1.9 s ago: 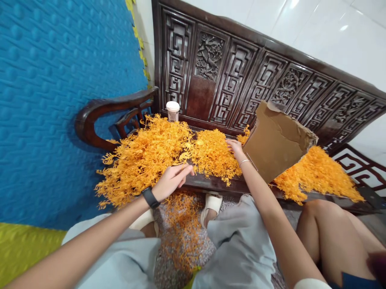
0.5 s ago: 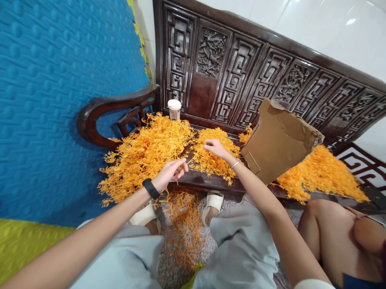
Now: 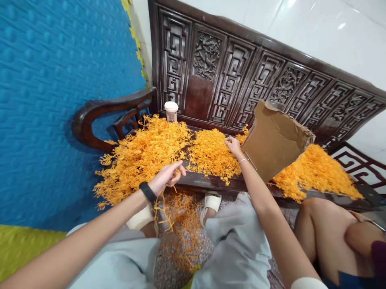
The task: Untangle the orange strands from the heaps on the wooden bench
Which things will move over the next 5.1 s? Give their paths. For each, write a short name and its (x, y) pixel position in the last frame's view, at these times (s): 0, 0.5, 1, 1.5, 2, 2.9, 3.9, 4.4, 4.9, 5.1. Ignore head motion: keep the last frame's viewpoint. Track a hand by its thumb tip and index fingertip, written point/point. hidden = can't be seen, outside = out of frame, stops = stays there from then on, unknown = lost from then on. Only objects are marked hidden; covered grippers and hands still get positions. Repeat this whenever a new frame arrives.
orange plastic sprig: (167, 195) (179, 166) (179, 163) (186, 164) (197, 178) (178, 168) (182, 173) (185, 180) (188, 187) (188, 189)
left hand: (183, 162)/(185, 174) (188, 169)/(185, 186) (182, 168)/(181, 183) (191, 168)/(190, 174) (198, 169)/(200, 175) (182, 158)/(187, 155) (195, 162)/(198, 159) unknown
right hand: (226, 142)/(226, 142) (207, 138)/(207, 141) (193, 154)/(193, 153) (205, 147)/(205, 149) (229, 133)/(227, 135) (197, 153)/(191, 153) (208, 141)/(209, 143) (210, 139)/(209, 141) stops

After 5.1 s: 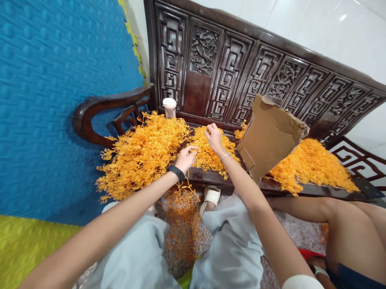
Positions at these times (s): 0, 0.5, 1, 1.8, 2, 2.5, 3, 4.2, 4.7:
orange plastic sprig: (186, 181) (189, 180) (181, 174) (175, 164) (174, 166) (170, 173) (177, 185) (166, 187) (170, 182)
left hand: (197, 151)/(201, 148) (196, 152)/(199, 148) (191, 164)/(195, 162) (183, 154)/(187, 154) (182, 155)/(185, 154) (181, 154)/(183, 156) (191, 151)/(194, 153) (171, 151)/(173, 152) (173, 145)/(177, 145)
right hand: (207, 131)/(205, 134) (204, 131)/(202, 134) (224, 138)/(228, 135) (191, 154)/(185, 151) (193, 150)/(192, 148) (199, 143)/(199, 144) (200, 132)/(200, 134) (219, 134)/(219, 134) (182, 143)/(180, 140)

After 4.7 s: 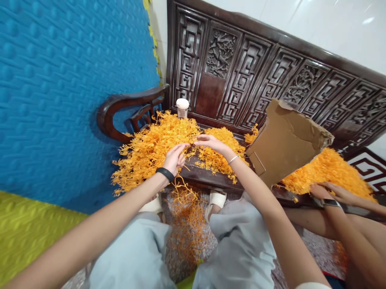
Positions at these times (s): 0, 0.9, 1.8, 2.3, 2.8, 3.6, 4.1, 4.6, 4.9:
orange plastic sprig: (182, 181) (182, 180) (192, 192) (188, 191) (198, 184) (230, 205) (207, 214) hidden hidden
left hand: (187, 145)/(190, 145) (190, 144)/(192, 146) (205, 153)/(210, 153) (190, 143)/(200, 143) (199, 150)/(223, 174) (213, 247)/(229, 206) (200, 243)/(201, 212) (186, 212)/(183, 205) (178, 174)/(175, 170)
right hand: (196, 143)/(193, 141) (206, 139)/(206, 138) (232, 140)/(233, 137) (232, 143)/(231, 140) unknown

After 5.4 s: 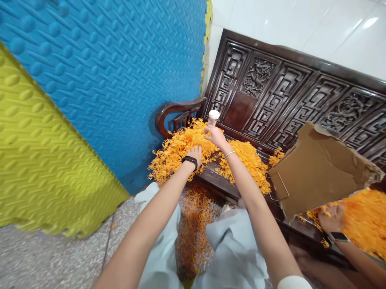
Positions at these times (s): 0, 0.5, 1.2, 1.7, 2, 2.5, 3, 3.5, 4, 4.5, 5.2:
orange plastic sprig: (205, 135) (218, 110) (207, 110) (214, 111) (230, 105) (245, 115) (242, 120) (233, 131) (234, 126) (236, 130) (245, 124)
left hand: (202, 161)/(200, 146) (206, 143)/(195, 129) (215, 146)/(220, 134) (204, 152)/(206, 143) (215, 164)/(221, 160) (231, 156)/(231, 144) (219, 127)/(224, 126) (230, 143)/(223, 136) (223, 146)/(219, 135) (225, 147)/(225, 147) (232, 152)/(231, 147)
right hand: (206, 135)/(205, 134) (218, 103)/(218, 106) (210, 104)/(209, 106) (216, 105)/(217, 110) (233, 99)/(230, 106) (253, 99)/(236, 107) (245, 114)/(241, 115) (235, 131)/(231, 137) (237, 118)/(238, 125) (242, 119)/(243, 120) (256, 107)/(253, 112)

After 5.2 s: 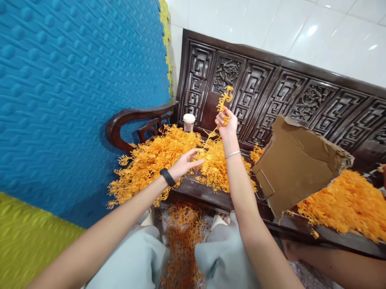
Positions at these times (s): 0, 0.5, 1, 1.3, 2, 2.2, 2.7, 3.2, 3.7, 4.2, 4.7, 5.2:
orange plastic sprig: (217, 126) (216, 124) (186, 161) (188, 180) (181, 183) (177, 185) (154, 242) (190, 247) (180, 215) (205, 188) (209, 182) (200, 194)
left hand: (205, 160)/(204, 154) (190, 148)/(184, 146) (188, 154)/(185, 153) (191, 155)/(188, 163) (186, 164)/(173, 175) (186, 171)/(178, 176) (194, 201)/(192, 199) (210, 206)/(205, 206) (214, 191)/(209, 197) (213, 157)/(213, 170) (203, 149)/(212, 161) (194, 157)/(204, 171)
right hand: (225, 106)/(222, 112) (233, 103)/(231, 106) (234, 102)/(232, 102) (217, 98)/(213, 102) (188, 172)/(182, 161) (188, 172)/(181, 166) (194, 205)/(191, 196) (210, 198)/(208, 200) (209, 180)/(211, 181) (218, 160)/(219, 163) (217, 152)/(217, 156) (229, 151)/(226, 154)

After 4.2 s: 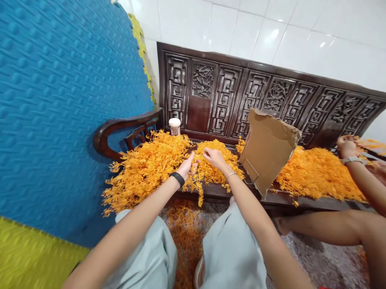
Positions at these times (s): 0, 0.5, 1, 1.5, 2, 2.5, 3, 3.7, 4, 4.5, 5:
orange plastic sprig: (195, 180) (198, 174) (190, 185) (183, 182) (180, 186) (177, 182) (174, 184) (169, 186) (177, 188) (186, 192) hidden
left hand: (197, 151)/(200, 163) (188, 145)/(198, 155) (181, 154)/(191, 164) (186, 159)/(191, 162) (194, 164)/(196, 171) (188, 165)/(187, 171) unknown
right hand: (204, 154)/(205, 157) (202, 147)/(203, 151) (213, 146)/(212, 149) (210, 152)/(211, 148) (189, 160)/(189, 157) (198, 157)/(199, 158) (210, 151)/(211, 147) (194, 166)/(198, 165) (199, 162)/(202, 163) (215, 152)/(216, 147) (213, 152)/(213, 150)

